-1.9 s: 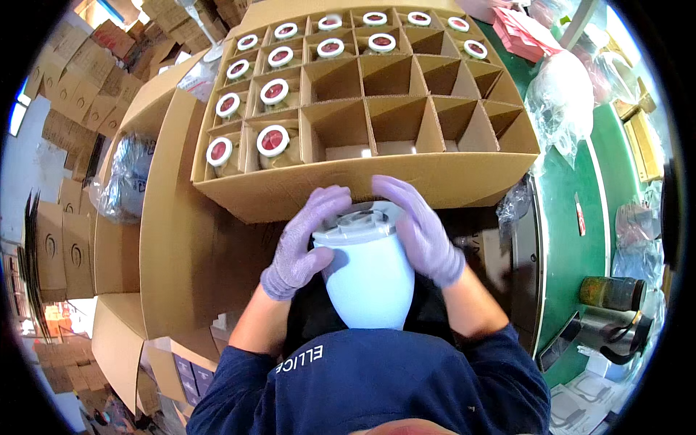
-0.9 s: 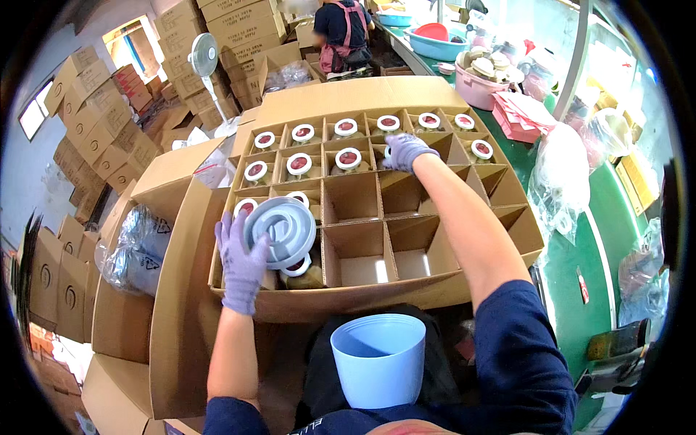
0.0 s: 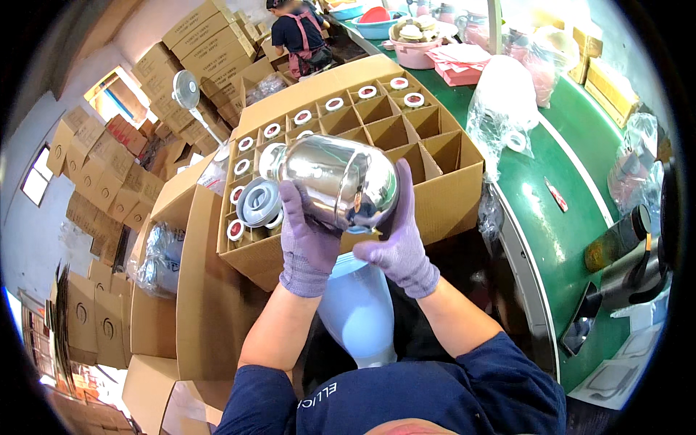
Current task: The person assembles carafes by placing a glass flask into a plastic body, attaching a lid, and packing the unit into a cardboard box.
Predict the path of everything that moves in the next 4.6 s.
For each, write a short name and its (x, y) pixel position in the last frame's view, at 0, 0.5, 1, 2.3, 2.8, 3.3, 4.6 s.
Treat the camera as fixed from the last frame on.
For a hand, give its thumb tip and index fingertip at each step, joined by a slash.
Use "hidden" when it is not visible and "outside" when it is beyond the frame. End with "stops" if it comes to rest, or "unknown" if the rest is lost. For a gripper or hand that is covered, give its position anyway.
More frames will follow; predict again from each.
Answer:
light blue plastic carafe body: (357, 308) (357, 308) (403, 321) (405, 280) (378, 283) (366, 308) (345, 294)
silvered glass flask with white rim: (332, 179) (355, 214) (457, 252) hidden hidden (352, 275) hidden
left hand: (273, 186)/(309, 164) (367, 274)/(319, 172) (371, 365)/(348, 295) (355, 272)/(340, 219) (311, 317)/(298, 290) (256, 219)/(241, 210) (301, 247)/(315, 238)
right hand: (356, 252)/(402, 161) (421, 166)/(362, 176) (485, 251)/(472, 213) (441, 301)/(435, 281) (430, 278)/(417, 250) (371, 290)/(343, 285) (374, 237)/(366, 217)

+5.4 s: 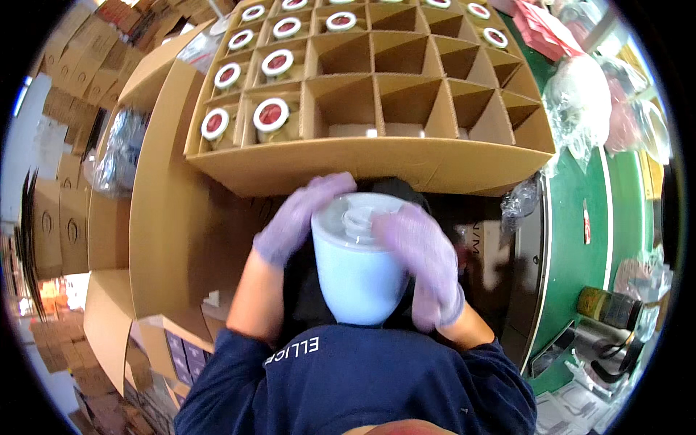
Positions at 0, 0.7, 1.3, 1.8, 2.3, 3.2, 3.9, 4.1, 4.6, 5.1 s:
light blue plastic carafe body: (360, 274) (354, 271) (368, 304) (363, 324) (356, 251) (361, 269) (361, 269) (361, 269) (361, 269) (340, 261)
round gray screw lid: (362, 220) (353, 218) (381, 317) (396, 327) (377, 199) (363, 206) stops
clear plastic bag: (112, 174) (112, 174) (112, 174) (112, 174) (112, 159) (177, 5) (418, 88) (414, 126) (372, 175) (318, 243)
left hand: (328, 195)/(350, 188) (341, 207)/(360, 182) (388, 251)/(408, 232) (362, 247)/(361, 244) (133, 151)/(123, 135) unknown
right hand: (420, 325)/(383, 228) (410, 280)/(393, 191) (424, 338)/(388, 323) (417, 336)/(390, 331) (398, 182)/(382, 180) outside (469, 114)/(460, 89) (409, 182)/(399, 170) (408, 304)/(403, 299) (296, 340)/(295, 329)

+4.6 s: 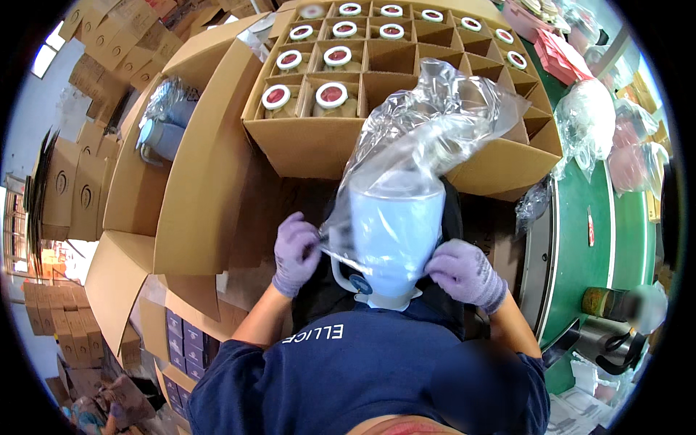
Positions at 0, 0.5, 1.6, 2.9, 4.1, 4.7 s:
light blue plastic carafe body: (394, 237) (372, 237) hidden (641, 279) stops
clear plastic bag: (408, 163) (350, 223) hidden (651, 271) stops
light blue plastic carafe body: (162, 140) (162, 140) (162, 140) (381, 129) (385, 240) (378, 241)
left hand: (320, 248)/(321, 242) (287, 332)/(298, 320) (184, 212)/(171, 210) (317, 210)/(307, 149) (377, 163)/(391, 163) (377, 172)/(383, 158)
right hand: (434, 277)/(430, 272) (321, 309)/(322, 299) (535, 74)/(534, 54) (519, 122)/(487, 99) (447, 212)/(447, 180) (449, 208)/(442, 182)

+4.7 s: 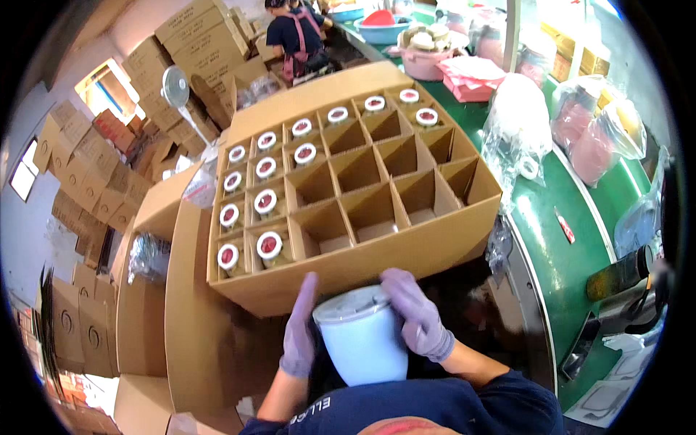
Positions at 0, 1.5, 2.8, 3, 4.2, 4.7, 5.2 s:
light blue plastic carafe body: (365, 344) (360, 347) (360, 347) (360, 347) (411, 354) (406, 325) (404, 323)
round gray screw lid: (352, 303) (267, 221) (267, 227) stops
silvered glass flask with white rim: (426, 117) (429, 120) (387, 311) (397, 303) (475, 315) (444, 321) (411, 325)
left hand: (320, 310)/(326, 290) (258, 240)/(248, 216) (365, 378)/(402, 280) (366, 363)/(430, 274) (364, 417)/(322, 362) (378, 357)/(348, 300) (347, 353)/(323, 307)
right hand: (402, 307)/(387, 288) (426, 125)/(430, 117) (428, 216)/(360, 259) (428, 215)/(360, 244) (478, 333)/(479, 292) (444, 347)/(440, 325) (449, 333)/(448, 307)

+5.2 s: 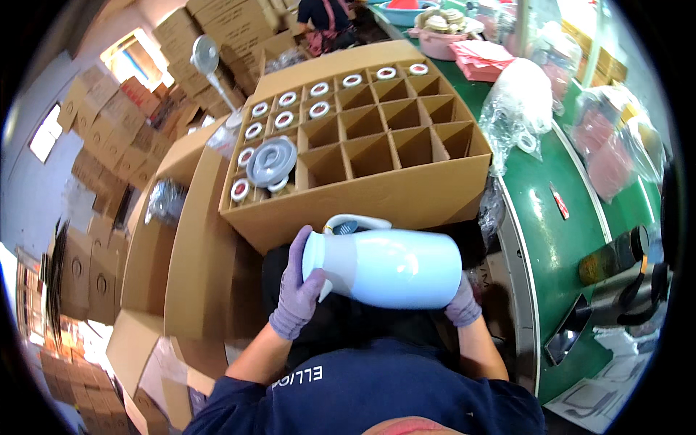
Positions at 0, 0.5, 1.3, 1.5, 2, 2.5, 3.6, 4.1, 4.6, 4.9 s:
light blue plastic carafe body: (386, 268) (360, 290) (334, 260) (334, 260) (334, 260) (334, 260) (331, 263) (353, 270) (350, 266) (345, 274)
round gray screw lid: (271, 162) (271, 162) (338, 229) (340, 236) (335, 217) (343, 232) (335, 234) (344, 239) stops
silvered glass flask with white rim: (389, 264) (356, 261) hidden hidden hidden hidden hidden hidden hidden hidden
left hand: (322, 273)/(307, 229) (260, 196)/(242, 184) (316, 254)/(331, 247) (317, 254)/(338, 247) (309, 223)/(320, 210) (316, 229)/(330, 214) (301, 218)/(335, 218) (308, 226)/(329, 235) (306, 226)/(329, 228) (304, 221)/(327, 230)
right hand: (430, 284)/(432, 259) (362, 271)/(346, 256) (369, 246)/(359, 244) (371, 254)/(358, 251) (370, 298)/(347, 243) (375, 231)/(363, 216) (350, 275)/(351, 227) (382, 248)/(383, 224) (384, 245)/(376, 225) (383, 239)/(384, 212)

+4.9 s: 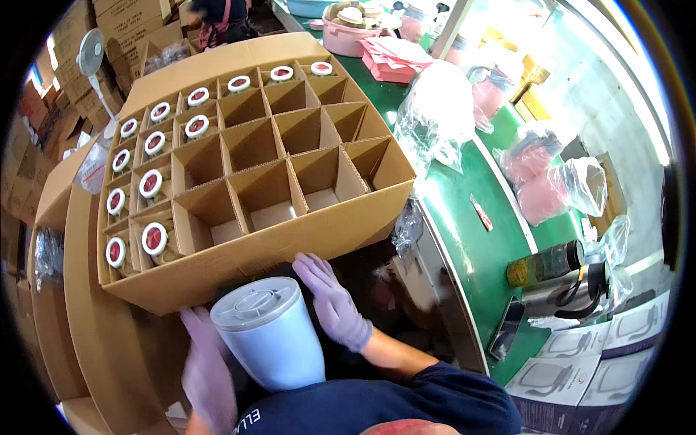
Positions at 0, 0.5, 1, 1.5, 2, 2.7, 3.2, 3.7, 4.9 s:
light blue plastic carafe body: (277, 343) (277, 343) (277, 343) (277, 343) (277, 343) (277, 343) (277, 343) (277, 343) (269, 361)
round gray screw lid: (256, 302) (256, 302) (199, 255) (182, 234) (256, 310) (248, 314) (249, 313) (257, 315) (243, 324)
left hand: (209, 308)/(237, 300) (193, 287)/(229, 273) (187, 296)/(187, 244) (183, 295)/(155, 233) (228, 343)/(245, 312) (198, 283)/(218, 269) (202, 286)/(221, 270) (219, 292)/(229, 273) (234, 306)/(249, 279)
right hand: (306, 300)/(298, 262) (321, 320)/(300, 275) (244, 250)/(221, 213) (195, 260)/(204, 206) (302, 299)/(276, 286) (310, 373)/(271, 304) (316, 347)/(274, 291) (308, 338)/(276, 288) (330, 402)/(264, 322)

